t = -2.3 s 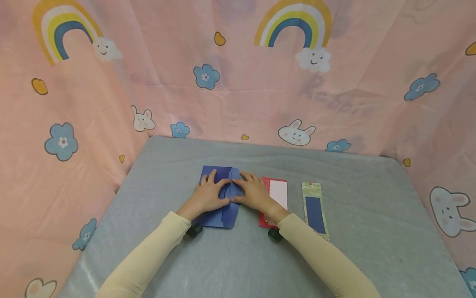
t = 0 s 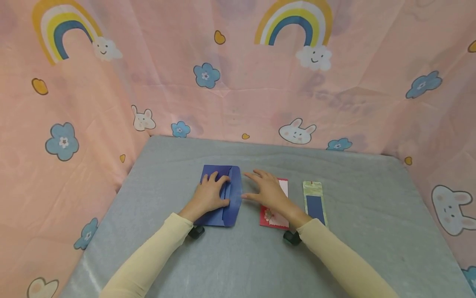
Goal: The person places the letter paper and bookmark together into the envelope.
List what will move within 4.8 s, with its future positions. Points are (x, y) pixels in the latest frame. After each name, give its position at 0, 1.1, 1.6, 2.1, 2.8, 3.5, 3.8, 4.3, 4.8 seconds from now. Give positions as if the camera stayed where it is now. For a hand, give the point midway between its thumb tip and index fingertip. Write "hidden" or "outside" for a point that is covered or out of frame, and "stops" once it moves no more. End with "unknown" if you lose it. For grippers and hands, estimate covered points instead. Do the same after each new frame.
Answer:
right hand: (250, 185) (277, 190) (285, 192) (285, 194) (285, 195) (285, 196) (285, 195) (286, 194) (289, 193)

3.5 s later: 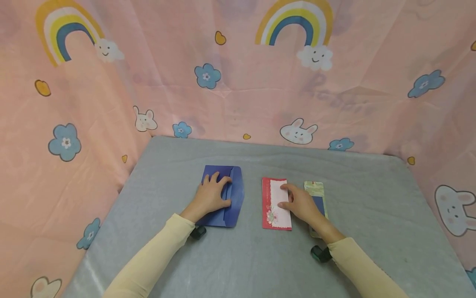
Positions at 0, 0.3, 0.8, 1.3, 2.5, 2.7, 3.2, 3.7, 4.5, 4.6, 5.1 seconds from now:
red and white letter paper: (276, 204) (276, 204) (276, 203) (276, 203) (272, 198) (269, 196) (258, 194) (250, 193) (247, 195) stops
right hand: (286, 196) (286, 195) (288, 194) (291, 194) (287, 188) (284, 186) (273, 184) (266, 184) (262, 186) stops

